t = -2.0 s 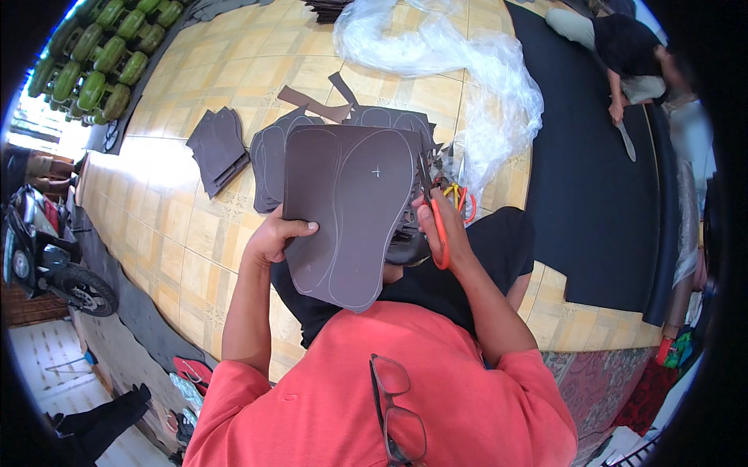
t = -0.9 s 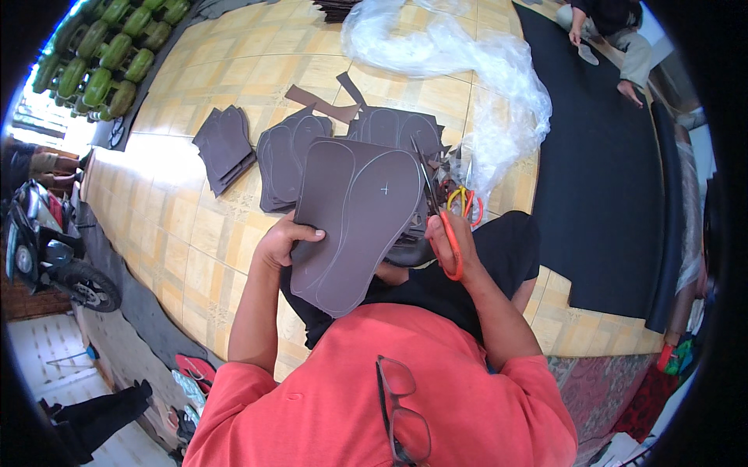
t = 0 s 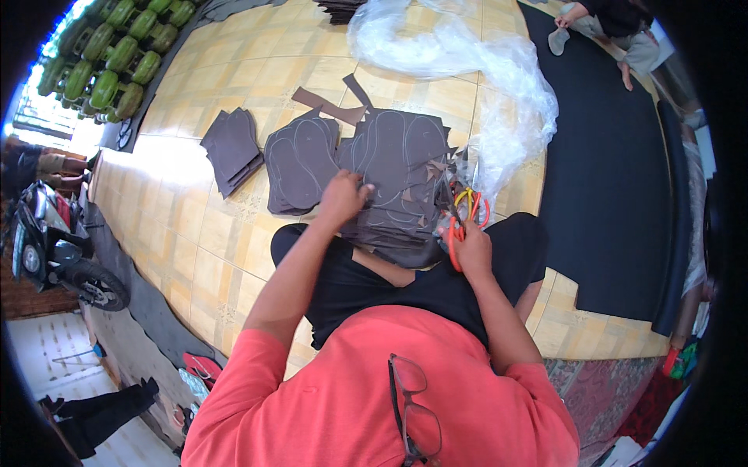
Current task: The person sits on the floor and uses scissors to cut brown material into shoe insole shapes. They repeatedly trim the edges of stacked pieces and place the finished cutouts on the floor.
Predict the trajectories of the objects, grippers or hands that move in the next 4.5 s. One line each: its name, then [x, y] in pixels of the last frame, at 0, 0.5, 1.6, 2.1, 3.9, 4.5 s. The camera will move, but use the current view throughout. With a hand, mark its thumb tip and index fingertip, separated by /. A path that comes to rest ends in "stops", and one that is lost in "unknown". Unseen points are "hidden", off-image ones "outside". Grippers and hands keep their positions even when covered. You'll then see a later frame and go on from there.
orange-handled scissors: [452, 219] [468, 205] [453, 209] [454, 213] [473, 209] [446, 210]
brown sheet with insole outlines: [395, 161] [407, 143] [336, 158] [354, 193] [373, 191] [343, 157]
left hand: [366, 189]/[353, 176] [377, 170]/[367, 165] [353, 204]/[349, 183] [326, 213]/[325, 193] [358, 246]/[362, 219] [347, 209]/[340, 187]
right hand: [444, 230]/[464, 236] [460, 219]/[468, 222] [441, 214]/[443, 219] [443, 220]/[444, 226] [443, 220]/[437, 208] [429, 214]/[440, 216]

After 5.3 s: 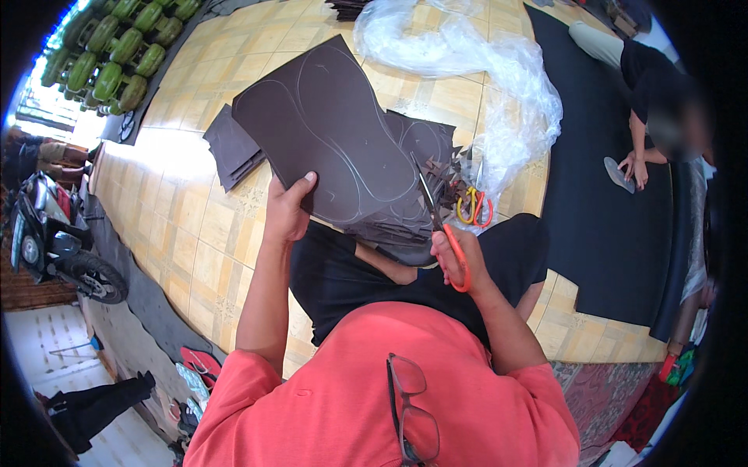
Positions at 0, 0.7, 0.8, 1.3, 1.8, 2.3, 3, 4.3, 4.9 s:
orange-handled scissors: [441, 226] [453, 211] [456, 208] [458, 214] [458, 224] [471, 215] [469, 211] [455, 210] [459, 210]
brown sheet with insole outlines: [327, 134] [369, 191] [376, 204] [376, 215] [372, 224] [308, 162] [290, 196] stops
brown sheet with insole outlines: hidden hidden hidden hidden [410, 137] [410, 137] [392, 159] [348, 145] [377, 194]
left hand: [312, 175]/[311, 156] [328, 212]/[332, 193] [333, 220]/[338, 200] [331, 226]/[339, 205] [330, 230]/[340, 209] [286, 170]/[272, 165] [373, 170]/[358, 162] [353, 189]/[348, 169] [334, 208]/[340, 190]
right hand: [437, 233]/[437, 253] [442, 220]/[445, 225] [442, 215]/[448, 217] [446, 220]/[456, 232] [453, 228]/[452, 240] [467, 221]/[460, 240] [459, 215]/[458, 232] [443, 214]/[446, 225] [447, 216]/[452, 223]

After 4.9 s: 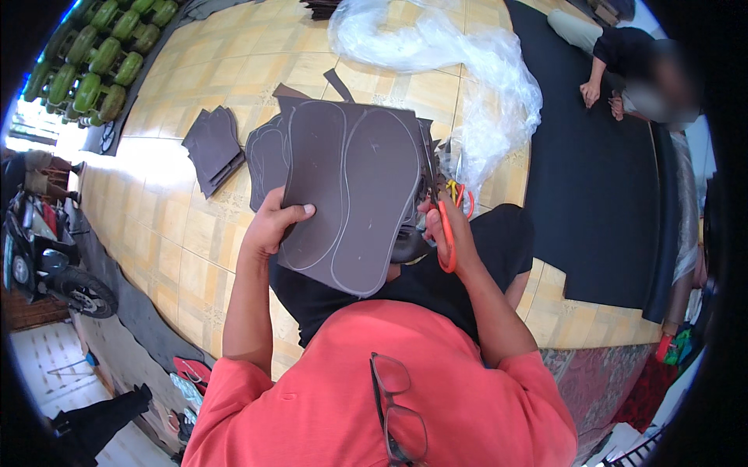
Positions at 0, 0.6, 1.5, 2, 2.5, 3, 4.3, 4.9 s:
orange-handled scissors: [438, 204] [441, 217] [457, 196] [444, 197] [431, 198] [429, 207] [435, 200] [442, 205]
brown sheet with insole outlines: [351, 194] [340, 209] [354, 236] [337, 152] [325, 147] [320, 148] [357, 194] [348, 204]
left hand: [311, 210]/[316, 191] [302, 220]/[313, 193] [293, 208]/[314, 203] [342, 196]/[336, 175] [333, 200]/[324, 177] [323, 198]/[318, 177] [317, 212]/[321, 192] [309, 214]/[316, 194]
right hand: [426, 211]/[432, 217] [429, 227]/[443, 230] [431, 214]/[432, 210] [420, 208]/[417, 210] [413, 206]/[422, 207] [422, 209]/[414, 220] [423, 204]/[429, 209] [431, 210]/[439, 227]

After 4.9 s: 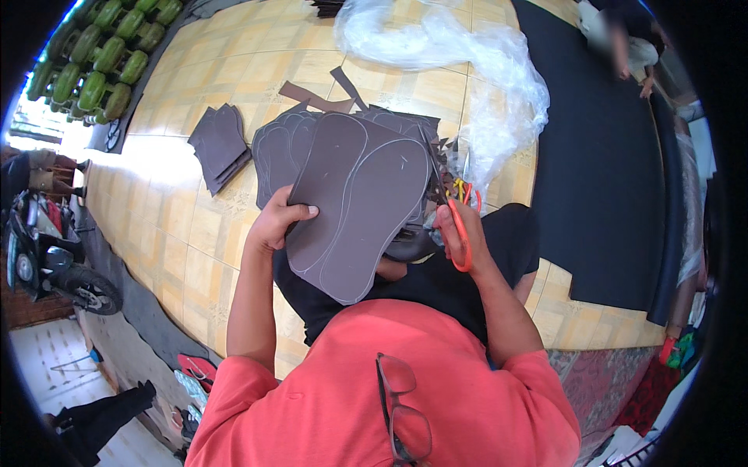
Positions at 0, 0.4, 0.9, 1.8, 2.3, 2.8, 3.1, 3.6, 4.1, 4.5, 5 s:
orange-handled scissors: [449, 204] [465, 209] [458, 202] [464, 199] [462, 202] [445, 193] [444, 192] [445, 191] [447, 200] [445, 202] [445, 216]
brown sheet with insole outlines: [355, 203] [303, 171] [277, 197] stops
brown sheet with insole outlines: [403, 125] [403, 125] [403, 125] [395, 160] [357, 120] [350, 136] [343, 138] [339, 133] [349, 167] [372, 194] [342, 203]
left hand: [315, 212]/[322, 192] [280, 183]/[278, 166] [351, 184]/[333, 168] [366, 177]/[354, 167] [347, 175]/[335, 156] [350, 191]/[341, 175] [355, 195]/[347, 179] [345, 190]/[342, 174] [311, 196]/[315, 178] [320, 212]/[327, 200] [306, 214]/[315, 201]
right hand: [438, 209]/[446, 226] [462, 209]/[453, 225] [450, 206]/[449, 227] [454, 200]/[452, 222] [451, 205]/[450, 221] [431, 197]/[437, 203] [429, 197]/[438, 199] [440, 196]/[429, 209] [436, 206]/[432, 210] [430, 209]/[444, 210] [431, 223]/[448, 230]

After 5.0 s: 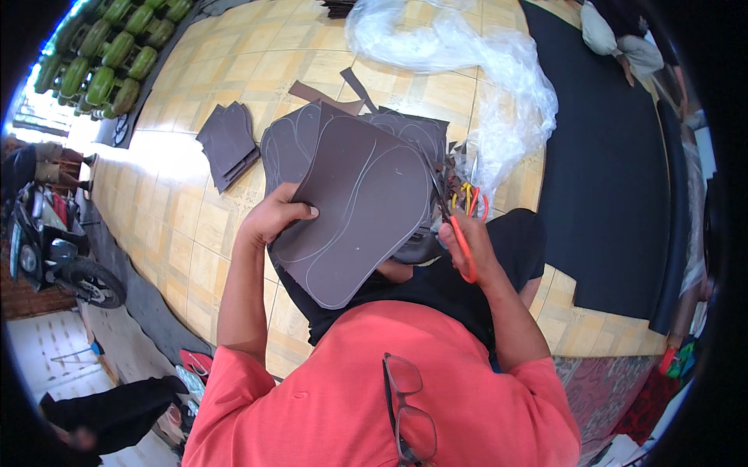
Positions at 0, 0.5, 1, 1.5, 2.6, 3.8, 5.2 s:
orange-handled scissors: [451, 218] [453, 214] [459, 199] [447, 198] [444, 214] [455, 216] [462, 207]
brown sheet with insole outlines: [353, 204] [357, 224] [362, 165] [342, 150] [323, 133] [356, 210] [290, 152]
left hand: [313, 214]/[321, 201] [314, 221]/[323, 210] [374, 229]/[373, 202] [348, 200]/[340, 179] [313, 174]/[308, 153] [311, 213]/[323, 191] [374, 202]/[354, 189]
right hand: [437, 225]/[453, 233] [442, 226]/[443, 235] [429, 209]/[425, 208] [432, 202]/[440, 206] [436, 222]/[446, 237] [445, 225]/[450, 233] [459, 219]/[465, 220]

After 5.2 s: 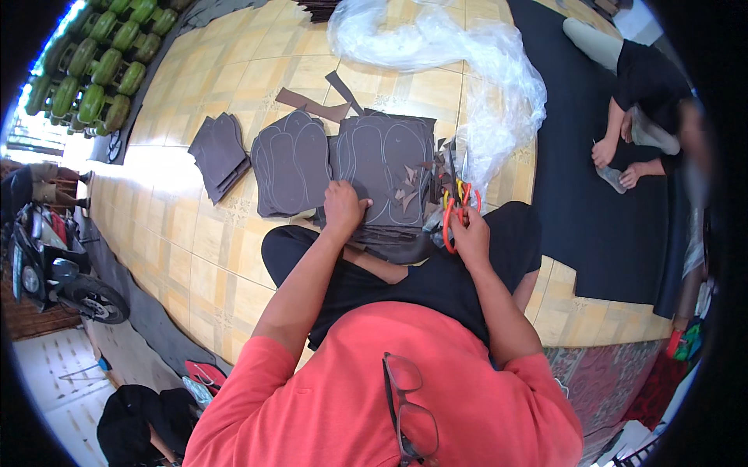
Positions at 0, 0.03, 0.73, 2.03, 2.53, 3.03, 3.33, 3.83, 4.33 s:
orange-handled scissors: [455, 201] [455, 200] [461, 204] [440, 203] [441, 204] [440, 211] [447, 211] [453, 189] [436, 195]
brown sheet with insole outlines: [383, 168] [383, 168] [321, 137] [333, 169] [356, 202] [350, 215] [345, 223] [345, 170] [321, 152]
left hand: [367, 201]/[346, 188] [365, 199]/[345, 187] [333, 171]/[320, 158] [306, 187]/[312, 175] [322, 212]/[328, 202] [321, 223]/[324, 215] [314, 222]/[317, 215] [369, 235]/[366, 209] [336, 201]/[329, 179]
right hand: [452, 214]/[459, 214] [452, 213]/[459, 213] [449, 212]/[451, 222] [429, 213]/[433, 220] [425, 213]/[442, 214] [429, 220]/[441, 223] [442, 222]/[442, 230] [423, 206]/[417, 194] [419, 200]/[428, 199]

